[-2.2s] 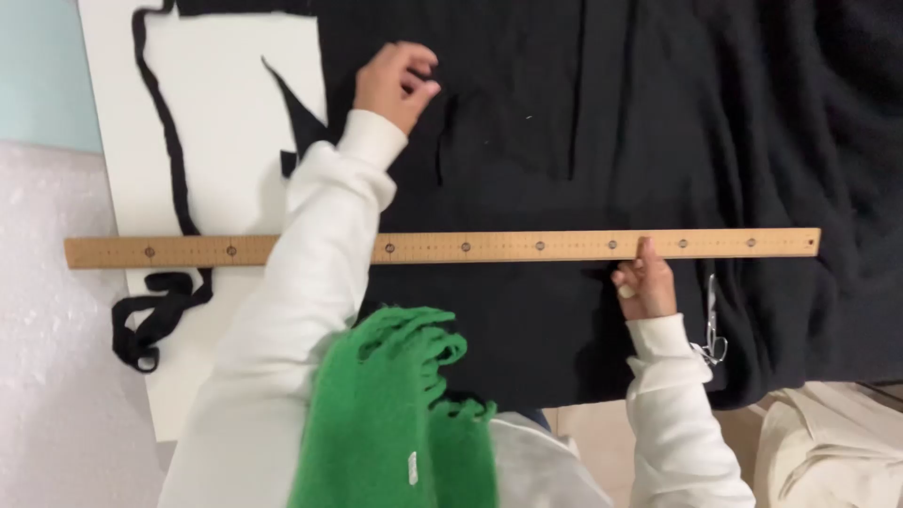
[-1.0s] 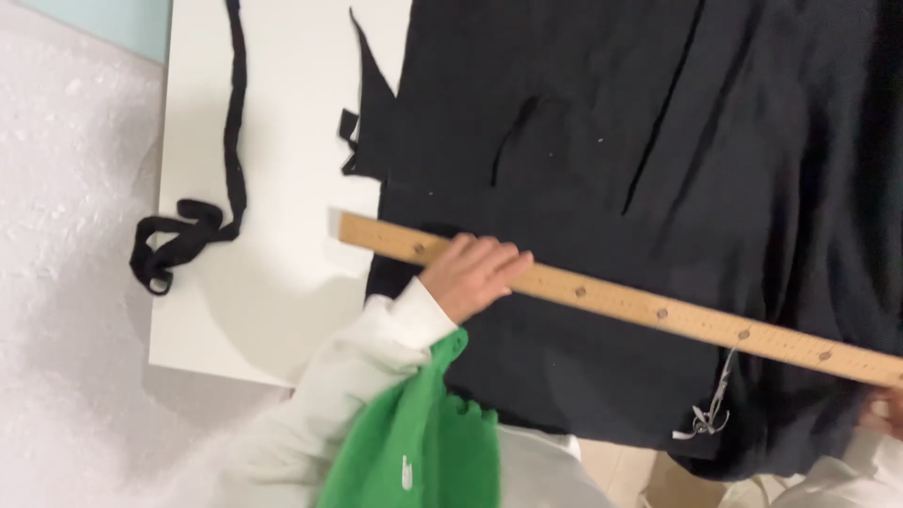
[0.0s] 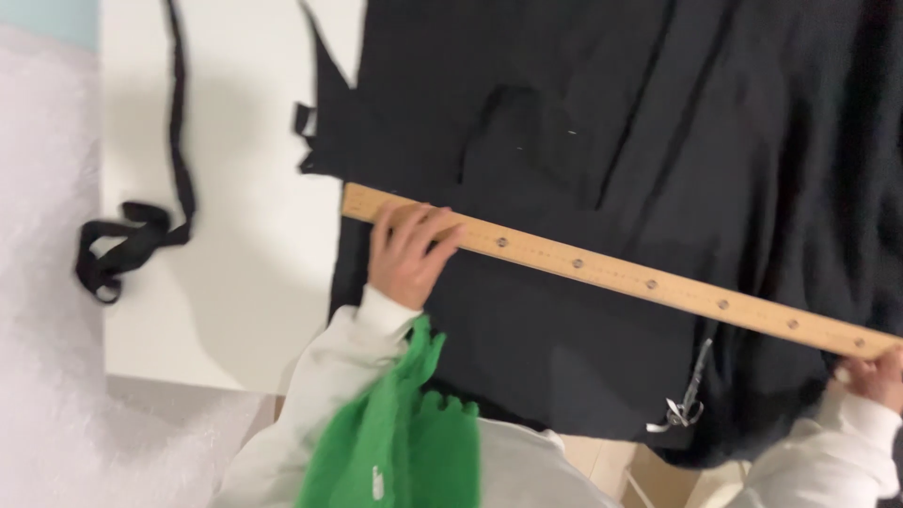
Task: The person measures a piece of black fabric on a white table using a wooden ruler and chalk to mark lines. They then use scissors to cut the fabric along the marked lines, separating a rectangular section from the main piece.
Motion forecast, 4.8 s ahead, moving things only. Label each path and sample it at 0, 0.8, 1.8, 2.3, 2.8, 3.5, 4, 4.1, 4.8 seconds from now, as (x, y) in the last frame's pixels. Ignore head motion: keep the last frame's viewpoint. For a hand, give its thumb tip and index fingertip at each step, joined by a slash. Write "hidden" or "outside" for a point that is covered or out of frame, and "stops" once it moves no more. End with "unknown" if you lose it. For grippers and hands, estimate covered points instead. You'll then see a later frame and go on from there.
wooden ruler: (642, 282) (631, 265) (648, 246) (643, 244) (652, 245) (665, 244) (635, 239) (630, 242) (623, 239)
small tailor's chalk: (842, 374) hidden (859, 385) (617, 244) (574, 212) (583, 211) (534, 204) (510, 200) (476, 194)
left hand: (446, 249)/(456, 228) (438, 248)/(449, 222) (474, 259)/(478, 223) (544, 283)/(557, 237) (542, 282)/(555, 238) (542, 278)/(555, 235) (537, 276)/(548, 236) (534, 278)/(542, 246) (535, 287)/(540, 246)
right hand: outside/(894, 341) (898, 308)/(862, 324) (900, 379)/(889, 380) (628, 226)/(630, 197) (581, 214)/(580, 206) (588, 222)/(581, 207) (548, 210)/(542, 200) (520, 202)/(516, 193) (489, 200)/(489, 191)

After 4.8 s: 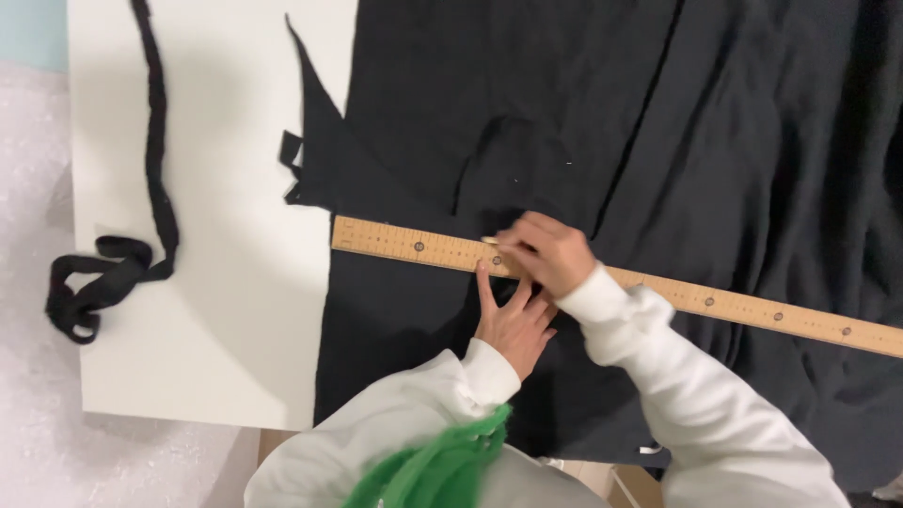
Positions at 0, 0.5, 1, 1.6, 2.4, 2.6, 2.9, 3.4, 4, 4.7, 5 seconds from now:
wooden ruler: (649, 288) (659, 290) (656, 296) (656, 298) (689, 323) (693, 325) (788, 304) (890, 284) outside (684, 460) (718, 427)
small tailor's chalk: (491, 240) (463, 233) (349, 213) (646, 268) hidden hidden hidden hidden hidden hidden hidden
left hand: (549, 330)/(557, 286) (542, 331)/(555, 291) (544, 329)/(557, 295) (546, 335)/(571, 288) (462, 403)/(470, 375) (448, 405)/(451, 377) (447, 403)/(446, 376) (437, 393)/(431, 366) (425, 390)/(414, 363) (397, 379)/(353, 381) (412, 355)/(405, 330)
right hand: (505, 247)/(506, 238) (467, 240)/(475, 234) (364, 214)/(372, 211) (654, 267)/(656, 260) (745, 368)/(782, 342) (754, 381)/(797, 361) (818, 400)/(871, 404) (796, 400)/(830, 419) (857, 445)/outside (688, 439)/(719, 427) (750, 423)/(780, 405)

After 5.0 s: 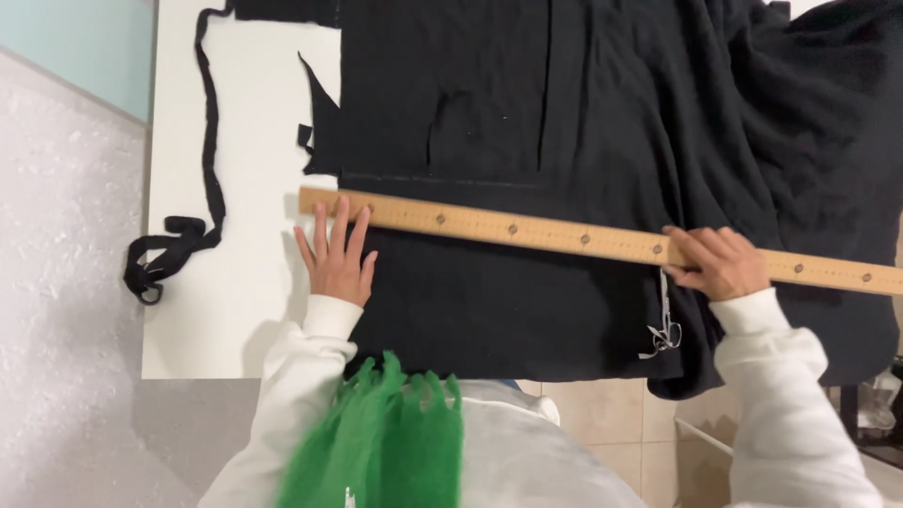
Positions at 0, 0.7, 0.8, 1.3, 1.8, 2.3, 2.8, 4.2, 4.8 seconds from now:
wooden ruler: (621, 244) (610, 233) (606, 236) (606, 237) (599, 232) (599, 225) (599, 225) (600, 217) (620, 217)
small tailor's chalk: hidden hidden hidden hidden hidden hidden (676, 204) (510, 136) (544, 191)
left hand: (375, 255)/(362, 209) (378, 254)/(372, 215) (381, 256)/(376, 218) (387, 263)/(382, 224) (392, 261)/(386, 222) (423, 261)/(417, 215) (446, 249)/(433, 210) (444, 251)/(434, 210) (473, 254)/(461, 210)
right hand: (664, 263)/(668, 226) (672, 252)/(669, 218) (673, 252)/(670, 218) (671, 256)/(668, 221) (662, 250)/(660, 215) (665, 245)/(660, 207) (668, 211)/(672, 197) (513, 135)/(518, 134) (542, 191)/(547, 188)

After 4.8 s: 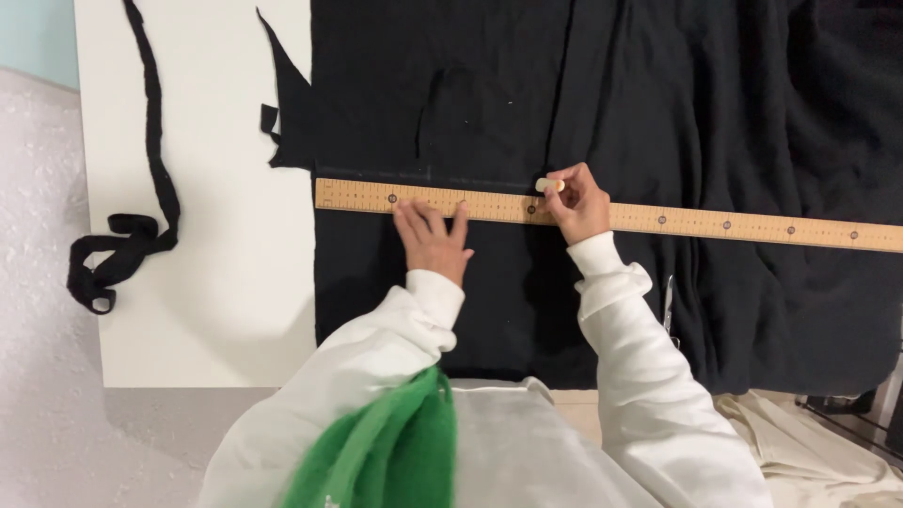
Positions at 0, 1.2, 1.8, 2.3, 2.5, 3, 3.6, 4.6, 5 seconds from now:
wooden ruler: (628, 217) (621, 223) (621, 232) (610, 342) (606, 361) (604, 376) (629, 343) (617, 342) (597, 368)
small tailor's chalk: (549, 185) (631, 197) (635, 226) hidden hidden hidden (655, 351) (644, 351) (632, 347)
left hand: (469, 249)/(458, 201) (497, 254)/(500, 206) (424, 233)/(431, 194) (372, 367)/(372, 327) (361, 392)/(347, 357) (352, 393)/(325, 377) (329, 346)/(319, 355) (305, 376)/(281, 352) (345, 389)/(329, 369)
right hand: (546, 185)/(552, 181) (628, 202)/(633, 187) (612, 248)/(622, 214) (628, 347)/(628, 314) (626, 363)/(624, 330) (620, 364)/(620, 334) (631, 361)/(634, 331) (622, 359)/(622, 328) (612, 356)/(610, 326)

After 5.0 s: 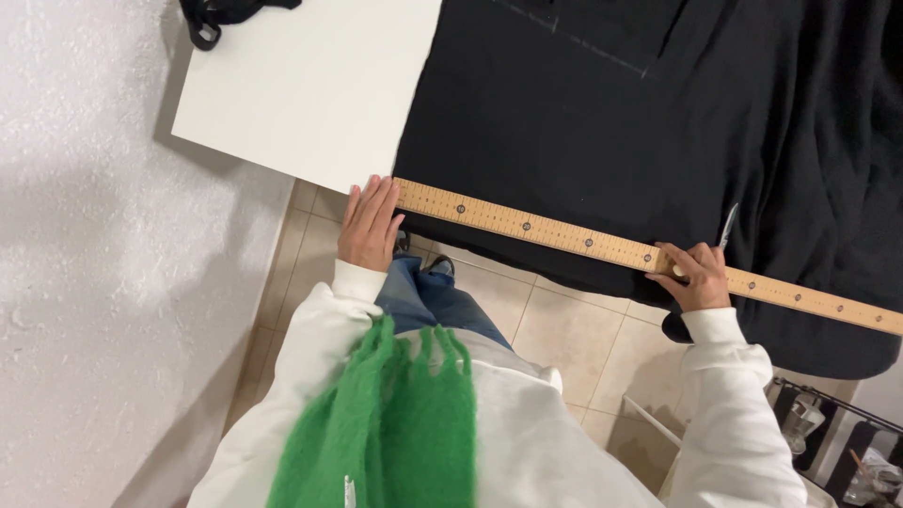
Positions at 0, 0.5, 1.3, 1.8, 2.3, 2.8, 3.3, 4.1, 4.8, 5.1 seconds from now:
wooden ruler: (653, 260) (658, 262) (648, 273) (648, 270) (682, 281) (682, 274) (678, 274) (668, 266) (658, 276) (657, 279)
small tailor's chalk: (677, 270) (672, 273) (665, 285) (661, 283) (629, 233) (603, 225) (604, 213) (575, 198) (503, 200) (512, 171)
left hand: (400, 217)/(395, 185) (444, 230)/(445, 198) (472, 246)/(496, 221) (475, 251)/(498, 224) (533, 270)/(564, 244) (553, 269)/(577, 245) (551, 271)/(577, 246) (470, 249)/(498, 222) (462, 253)/(484, 223) (463, 254)/(484, 223)
right hand: (652, 278)/(661, 245) (647, 279)/(658, 246) (634, 291)/(650, 257) (633, 289)/(649, 255) (632, 227)/(632, 220) (599, 224)/(603, 218) (598, 209)/(608, 209) (569, 201)/(579, 197) (498, 201)/(508, 193) (506, 176)/(516, 168)

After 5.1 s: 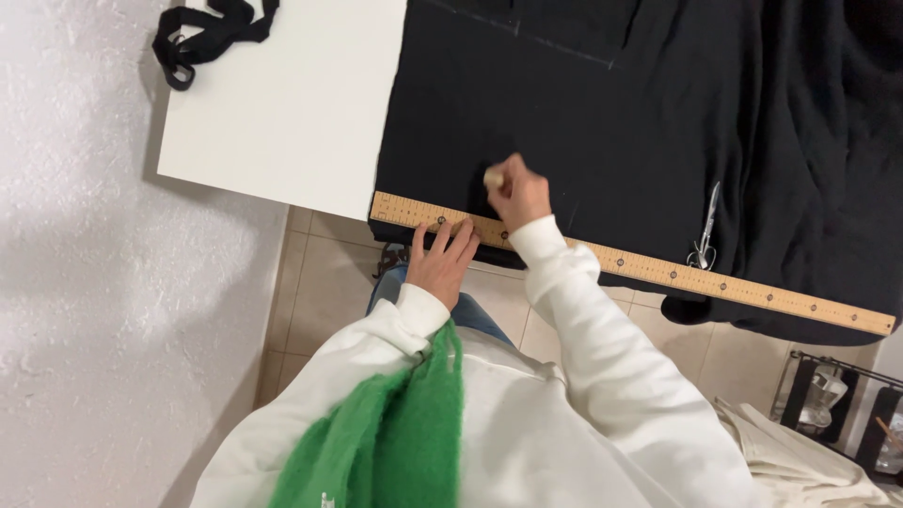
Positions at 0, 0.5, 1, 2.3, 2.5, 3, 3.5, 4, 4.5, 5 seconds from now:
wooden ruler: (649, 270) (656, 275) (669, 291) (809, 70) (800, 64) (781, 89) (642, 207) (646, 207) (653, 198) (643, 250)
small tailor's chalk: (494, 179) (654, 231) hidden hidden hidden hidden hidden hidden hidden hidden
large black fabric: (642, 141) (642, 141) (642, 141) (607, 104) (605, 105) (603, 118) (603, 118) (614, 120) (614, 123) (631, 112)
left hand: (455, 264)/(472, 232) (456, 260)/(473, 233) (459, 258)/(472, 228) outside outside (491, 86)/(504, 39) (457, 171)/(469, 137) (515, 254)/(550, 235) (524, 238)/(538, 198) (403, 213)/(401, 179)
right hand: (489, 184)/(498, 175) (653, 235)/(656, 219) (657, 308)/(680, 274) (777, 99)/(819, 73) (779, 98)/(816, 72) (757, 119)/(796, 102) (646, 229)/(668, 203) (649, 223)/(671, 194) (662, 216)/(686, 186) (658, 268)/(679, 239)

